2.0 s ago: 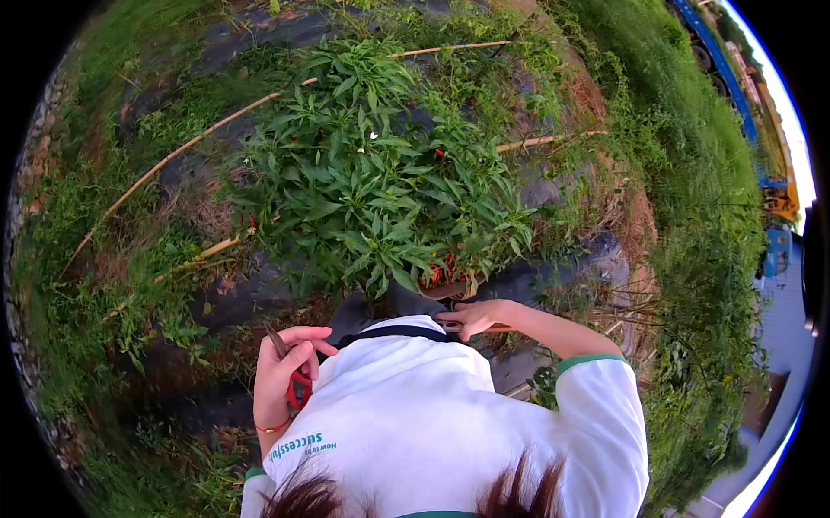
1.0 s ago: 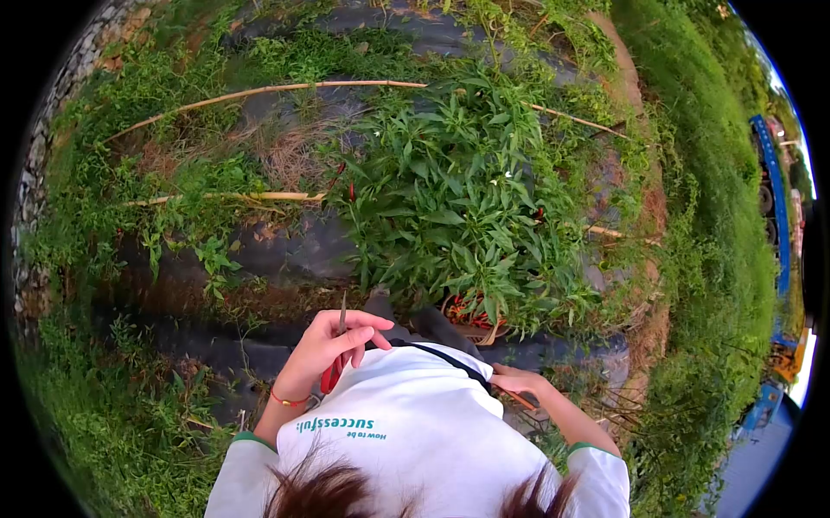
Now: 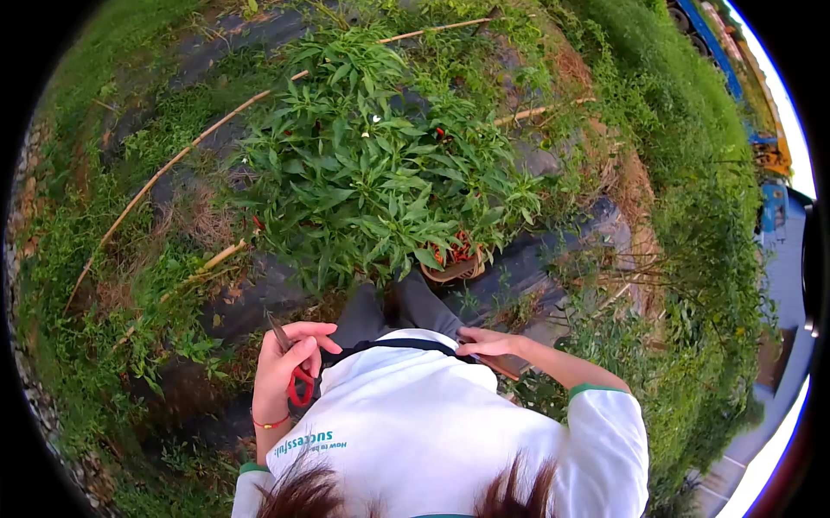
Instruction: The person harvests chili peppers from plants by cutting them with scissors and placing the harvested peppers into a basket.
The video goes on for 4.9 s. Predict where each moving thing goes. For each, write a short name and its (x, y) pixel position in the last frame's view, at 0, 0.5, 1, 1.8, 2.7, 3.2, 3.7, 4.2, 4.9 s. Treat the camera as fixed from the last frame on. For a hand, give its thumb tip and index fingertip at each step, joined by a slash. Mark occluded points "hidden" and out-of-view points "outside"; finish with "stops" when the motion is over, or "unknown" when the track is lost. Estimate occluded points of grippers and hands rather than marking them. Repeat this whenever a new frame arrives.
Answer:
red-handled scissors: (296, 368) (309, 356) (514, 209) (564, 143) (490, 111) (467, 122) (459, 127) (457, 126) (485, 111)
handful of red chili peppers: (440, 132) (440, 132) (440, 132) (440, 132) (418, 115) (401, 122) (404, 124) (406, 123) (400, 102)
left hand: (314, 340)/(330, 328) (324, 328)/(337, 316) (531, 182)/(531, 171) (556, 123)/(541, 121) (433, 112)/(427, 116) (415, 116)/(412, 128) (413, 118)/(412, 127) (416, 118)/(413, 128) (404, 95)/(407, 98)
right hand: (457, 350)/(459, 340) (507, 362)/(485, 333) (533, 276)/(535, 208) (567, 161)/(550, 132) (495, 114)/(493, 106) (473, 129)/(468, 115) (468, 134)/(463, 122) (465, 133)/(462, 122) (492, 121)/(488, 102)

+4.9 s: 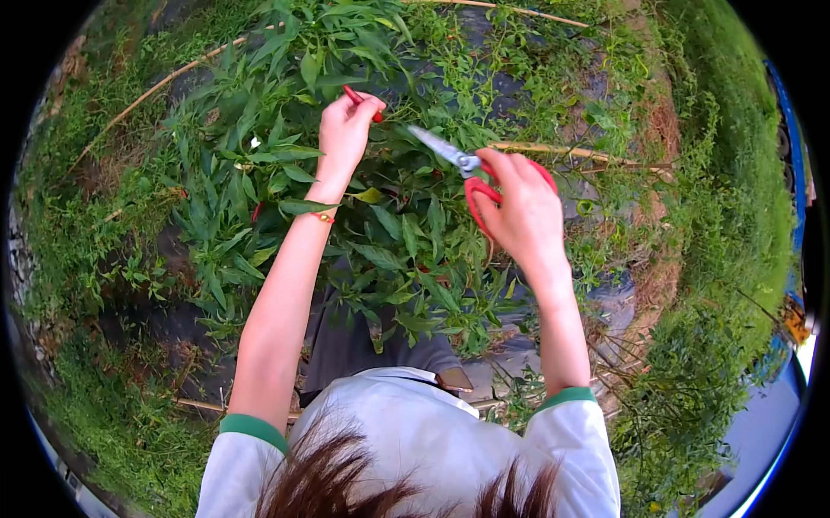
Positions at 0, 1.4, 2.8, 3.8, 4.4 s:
red-handled scissors: (477, 168) (482, 317) (421, 292) (442, 300) (461, 280)
handful of red chili peppers: (364, 105) (401, 336) (418, 292) (430, 298) hidden
left hand: (373, 97)/(380, 101) (419, 339)/(424, 338) (404, 266)/(414, 250) (415, 300)/(418, 293) (443, 371)/(441, 355)
right hand: (481, 189)/(490, 156) (469, 319)/(488, 304) (418, 305)/(429, 284) (435, 311)/(451, 291) (453, 290)/(466, 273)

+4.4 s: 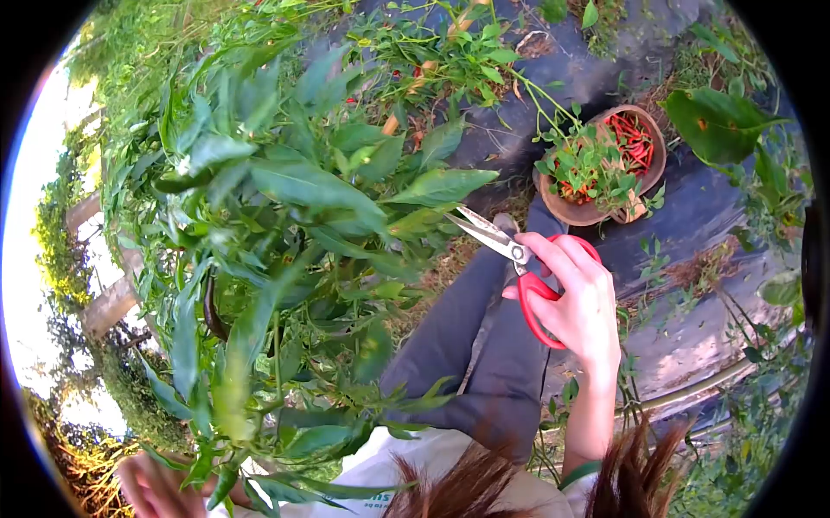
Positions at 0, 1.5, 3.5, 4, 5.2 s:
red-handled scissors: (525, 262) hidden (482, 340) (487, 360) (440, 335)
left hand: (113, 491)/(127, 488) (326, 288)/(321, 271) (362, 303)/(353, 285) (386, 323)/(376, 309) (339, 285)/(333, 270)

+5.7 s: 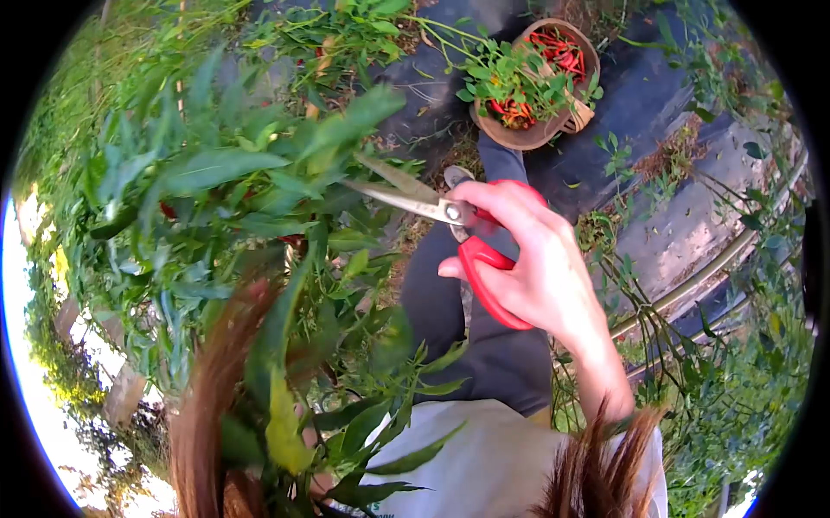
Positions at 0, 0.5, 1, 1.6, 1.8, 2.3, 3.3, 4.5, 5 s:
red-handled scissors: (467, 223) (283, 183) (304, 97) (243, 130) (247, 141) (310, 317) (264, 245) (414, 491) outside
handful of red chili peppers: (288, 271) (275, 267) (256, 260) (219, 208) (206, 232) (216, 224) (211, 225) outside (307, 450)
left hand: (286, 290)/(277, 275) (287, 457)/(280, 431) (257, 256)/(254, 241) (206, 218)/(223, 206) (185, 214)/(208, 222) (204, 222)/(215, 212) (217, 230)/(212, 219) outside (300, 462)/(311, 451)
right hand: (452, 264)/(460, 204) (290, 201)/(266, 157) (255, 134)/(289, 76) (214, 166)/(229, 122) (232, 186)/(230, 122) (294, 302)/(299, 317) (207, 245)/(269, 252) (353, 517)/(421, 389) outside

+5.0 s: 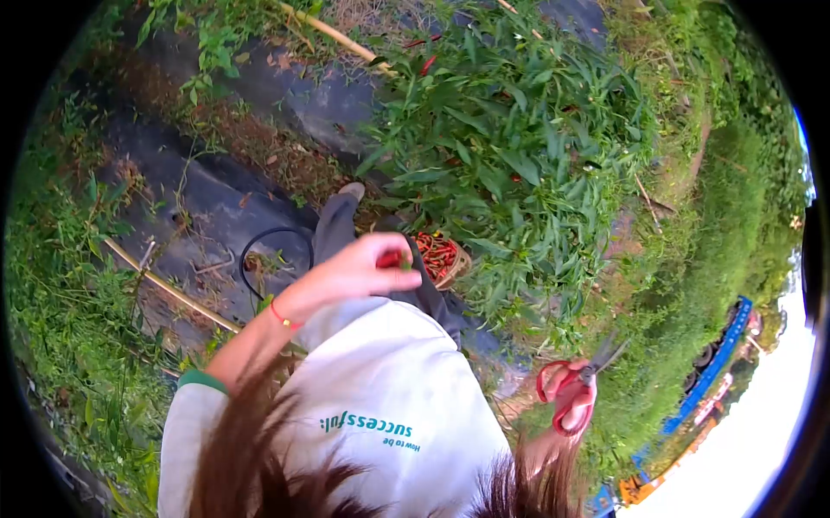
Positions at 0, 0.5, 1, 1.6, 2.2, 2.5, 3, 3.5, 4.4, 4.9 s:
red-handled scissors: (577, 382) (474, 331) (450, 342) (434, 161) (390, 131) (391, 123) (392, 135) (436, 312) (449, 331) (459, 332)
handful of red chili peppers: (392, 260) (374, 188) (336, 136) (431, 51) (350, 66) (352, 68) (340, 66) (479, 263) (448, 286) hidden
left hand: (419, 278)/(403, 271) (390, 198)/(374, 200) (361, 140)/(349, 144) (433, 65)/(424, 57) (364, 71)/(357, 73) (366, 72)/(361, 74) (356, 70)/(354, 70) (482, 281)/(491, 270) (446, 288)/(437, 280) (432, 312)/(426, 301)
right hand: (588, 406)/(564, 366) (465, 335)/(463, 320) (437, 342)/(442, 330) (424, 139)/(413, 136) (390, 105)/(371, 132) (395, 94)/(374, 121) (397, 114)/(375, 130) (429, 309)/(434, 298) (460, 326)/(447, 322) (469, 329)/(462, 325)

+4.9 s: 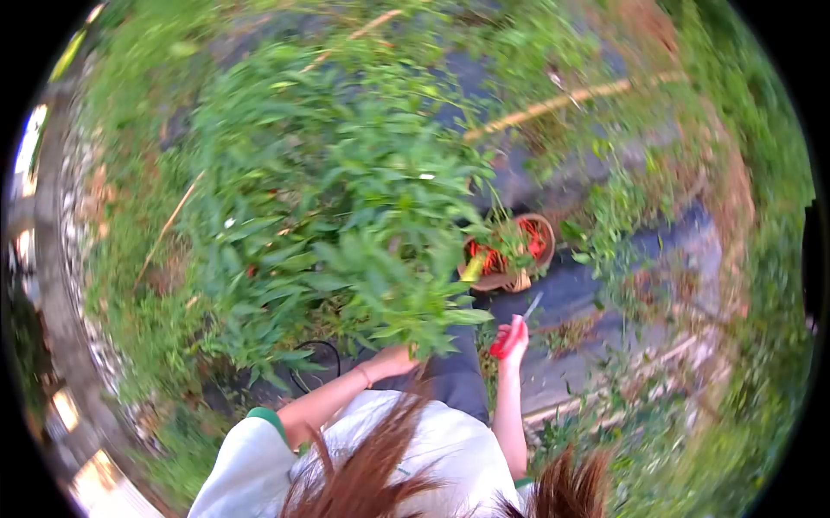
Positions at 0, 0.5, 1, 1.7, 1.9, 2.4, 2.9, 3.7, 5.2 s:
red-handled scissors: (514, 330) (523, 298) (274, 320) (277, 255) (287, 275) (335, 338) (343, 330) (321, 312) (316, 354)
curved red chili pepper with a blemish: hidden hidden (240, 299) (240, 299) (240, 299) (240, 299) (240, 299) (263, 320) (163, 381)
left hand: (420, 363)/(420, 353) (220, 357)/(213, 339) (227, 336)/(218, 298) (293, 372)/(286, 361) (293, 344)/(284, 352) (281, 328)/(274, 300) (299, 334)/(290, 317) (288, 327)/(285, 323) (171, 377)/(171, 364)
right hand: (520, 318)/(515, 319) (524, 302)/(519, 258) (284, 352)/(261, 294) (270, 279)/(283, 246) (286, 307)/(289, 262) (334, 362)/(330, 322) (347, 348)/(337, 314) (333, 315)/(328, 307) (300, 374)/(317, 331)

